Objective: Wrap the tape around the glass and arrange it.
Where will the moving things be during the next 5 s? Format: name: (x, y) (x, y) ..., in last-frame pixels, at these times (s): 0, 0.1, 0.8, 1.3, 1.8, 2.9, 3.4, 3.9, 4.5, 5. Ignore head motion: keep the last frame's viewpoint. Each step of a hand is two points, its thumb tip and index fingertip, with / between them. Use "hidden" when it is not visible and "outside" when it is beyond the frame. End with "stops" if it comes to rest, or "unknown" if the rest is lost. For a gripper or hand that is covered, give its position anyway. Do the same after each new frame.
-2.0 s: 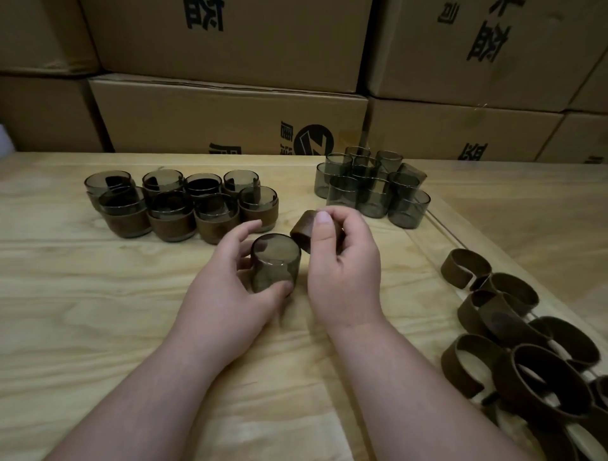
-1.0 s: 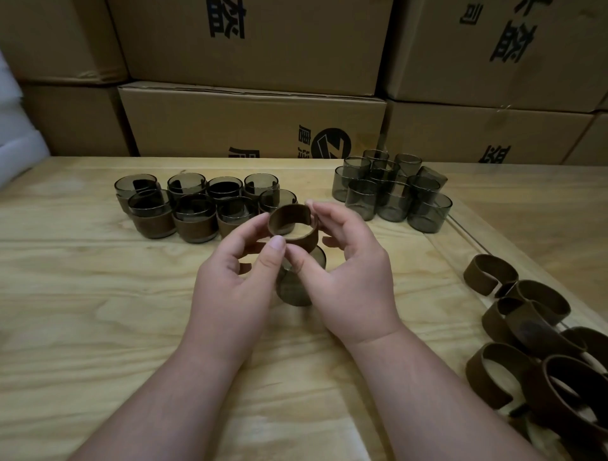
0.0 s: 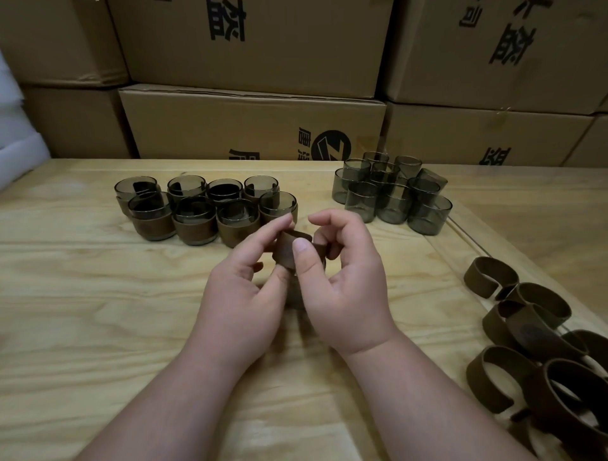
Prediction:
smoky glass cup: (296, 285) (296, 285) (296, 285) (296, 285) (296, 285) (296, 285) (296, 285) (296, 285) (291, 268) (295, 248)
brown ring band: (295, 249) (294, 246) (257, 259) (253, 264) (284, 238) (296, 249) (293, 244) (297, 242) (289, 248) (285, 241)
left hand: (289, 260)/(291, 208) (283, 253)/(287, 214) (244, 252)/(263, 238) (232, 252)/(246, 234) (292, 242)/(271, 224) (287, 259)/(276, 230) (282, 251)/(270, 222) (293, 257)/(271, 225) (261, 245)/(273, 231) (275, 247)/(273, 222)
right hand: (302, 245)/(311, 221) (300, 247)/(311, 216) (250, 283)/(258, 230) (262, 291)/(257, 227) (286, 258)/(294, 215) (303, 270)/(306, 229) (305, 262)/(304, 228) (309, 256)/(305, 225) (310, 242)/(301, 229) (287, 260)/(298, 230)

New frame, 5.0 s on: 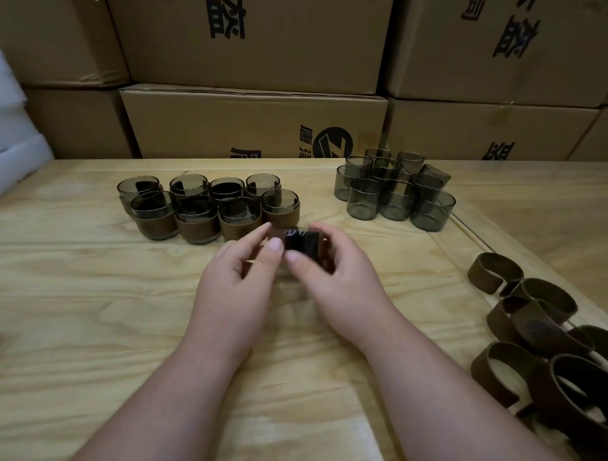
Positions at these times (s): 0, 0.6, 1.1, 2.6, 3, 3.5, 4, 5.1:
smoky glass cup: (297, 245) (292, 233) (300, 238) (285, 261) (286, 260) (289, 256) (289, 258) (277, 248)
brown ring band: (288, 239) (291, 221) (299, 225) (284, 250) (285, 249) (288, 249) (290, 261) (278, 262)
left hand: (278, 245)/(275, 220) (290, 253)/(272, 215) (289, 255)/(276, 210) (262, 252)/(267, 272) (260, 258)/(266, 271) (274, 261)/(272, 262) (281, 230)/(274, 232) (236, 242)/(266, 265)
right hand: (290, 257)/(300, 227) (305, 239)/(303, 217) (304, 251)/(307, 245) (299, 259)/(311, 280) (300, 264)/(312, 281) (302, 264)/(306, 278) (277, 252)/(294, 216) (273, 257)/(276, 227)

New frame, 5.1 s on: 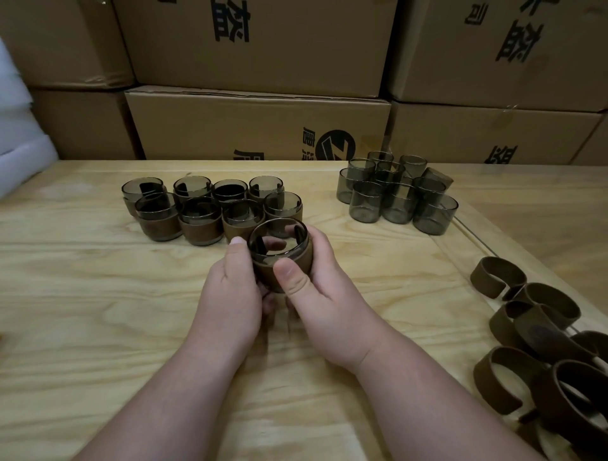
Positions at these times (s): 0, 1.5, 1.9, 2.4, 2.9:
smoky glass cup: (280, 251) (283, 234) stops
brown ring band: (281, 264) (283, 242) stops
left hand: (240, 244)/(270, 268) (275, 252)/(294, 261) (289, 269)/(305, 254) (289, 280)/(313, 274) (347, 336)/(331, 292)
right hand: (276, 259)/(280, 229) (316, 268)/(316, 220) (319, 272)/(306, 229) (304, 284)/(297, 257) outside

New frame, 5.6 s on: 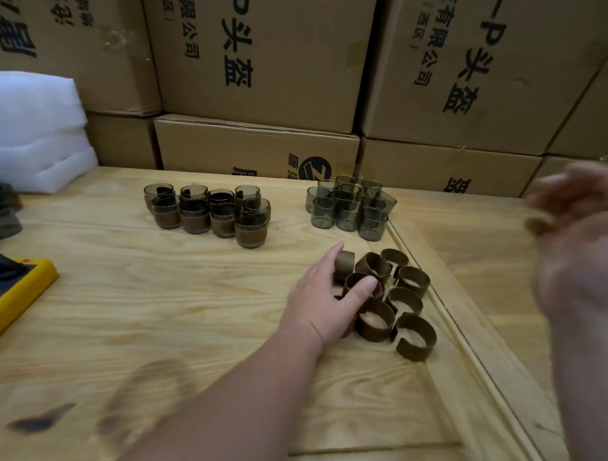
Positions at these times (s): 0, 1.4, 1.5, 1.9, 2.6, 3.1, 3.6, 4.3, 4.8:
brown ring band: (342, 265) (336, 281) (335, 281) (320, 267) (339, 277) stops
smoky glass cup: (323, 213) (323, 213) (323, 213) (323, 213) (323, 213) (312, 219) (263, 257) (269, 240) (267, 235)
left hand: (376, 276)/(346, 238) (328, 260)/(341, 258) (325, 263)/(336, 258) (321, 261)/(326, 266) (318, 221)/(315, 191) (326, 221)/(310, 219) (253, 243)/(254, 238) (247, 220)/(277, 231) (243, 225)/(254, 220)
right hand: (580, 193)/(543, 179) (439, 263)/(410, 265) (439, 263)/(409, 266) (442, 263)/(410, 269) (428, 262)/(405, 260) (431, 257)/(412, 254) (480, 273)/(458, 270) (258, 243)/(276, 231) (259, 240)/(274, 223)

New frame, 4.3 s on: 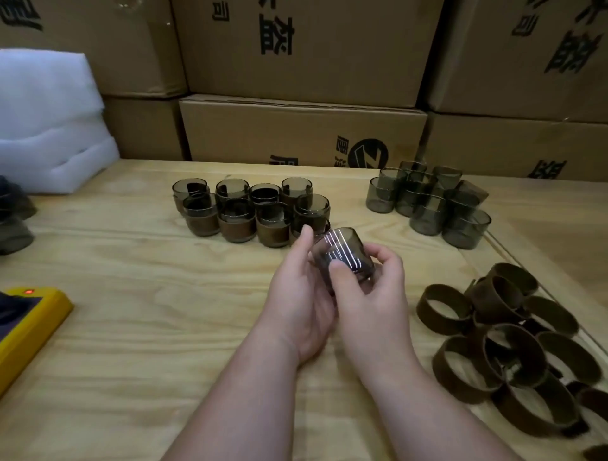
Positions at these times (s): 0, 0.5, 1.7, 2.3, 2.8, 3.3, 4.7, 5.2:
smoky glass cup: (343, 257) (345, 250) (333, 257) (320, 253) (328, 263) (322, 258) (344, 255) (342, 255)
left hand: (313, 231)/(353, 244) (307, 237)/(317, 227) (299, 226)/(335, 243) (278, 241)/(318, 236) (296, 237)/(323, 232) (285, 238)/(319, 239) (320, 228)/(350, 239) (334, 225)/(352, 234)
right hand: (331, 264)/(356, 247) (331, 258)/(352, 234) (340, 250)/(345, 232) (309, 268)/(323, 231) (344, 244)/(337, 249) (341, 257)/(327, 245) (340, 249)/(344, 230) (369, 239)/(350, 239)

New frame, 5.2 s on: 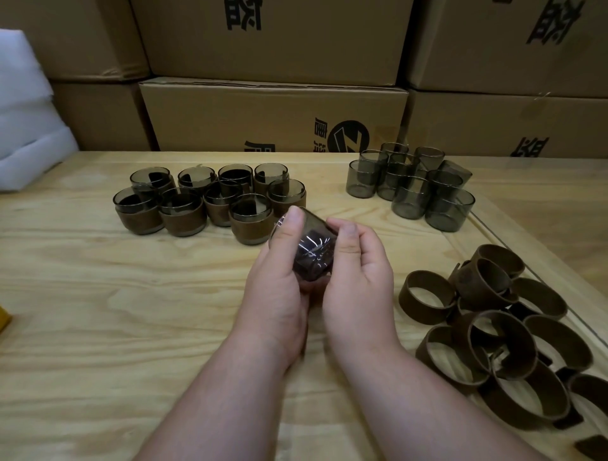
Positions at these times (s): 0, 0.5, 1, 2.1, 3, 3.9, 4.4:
smoky glass cup: (306, 243) (294, 238) (279, 242) (306, 243) (315, 247) (289, 234) (298, 242)
left hand: (301, 210)/(324, 219) (274, 206)/(310, 220) (253, 207)/(299, 224) (274, 212)/(328, 227) (284, 215)/(338, 228) (252, 216)/(297, 223) (264, 218)/(308, 217)
right hand: (344, 224)/(323, 225) (270, 262)/(300, 211) (280, 281)/(281, 209) (259, 267)/(303, 209) (349, 214)/(317, 208) (283, 250)/(305, 203) (278, 249)/(305, 220)

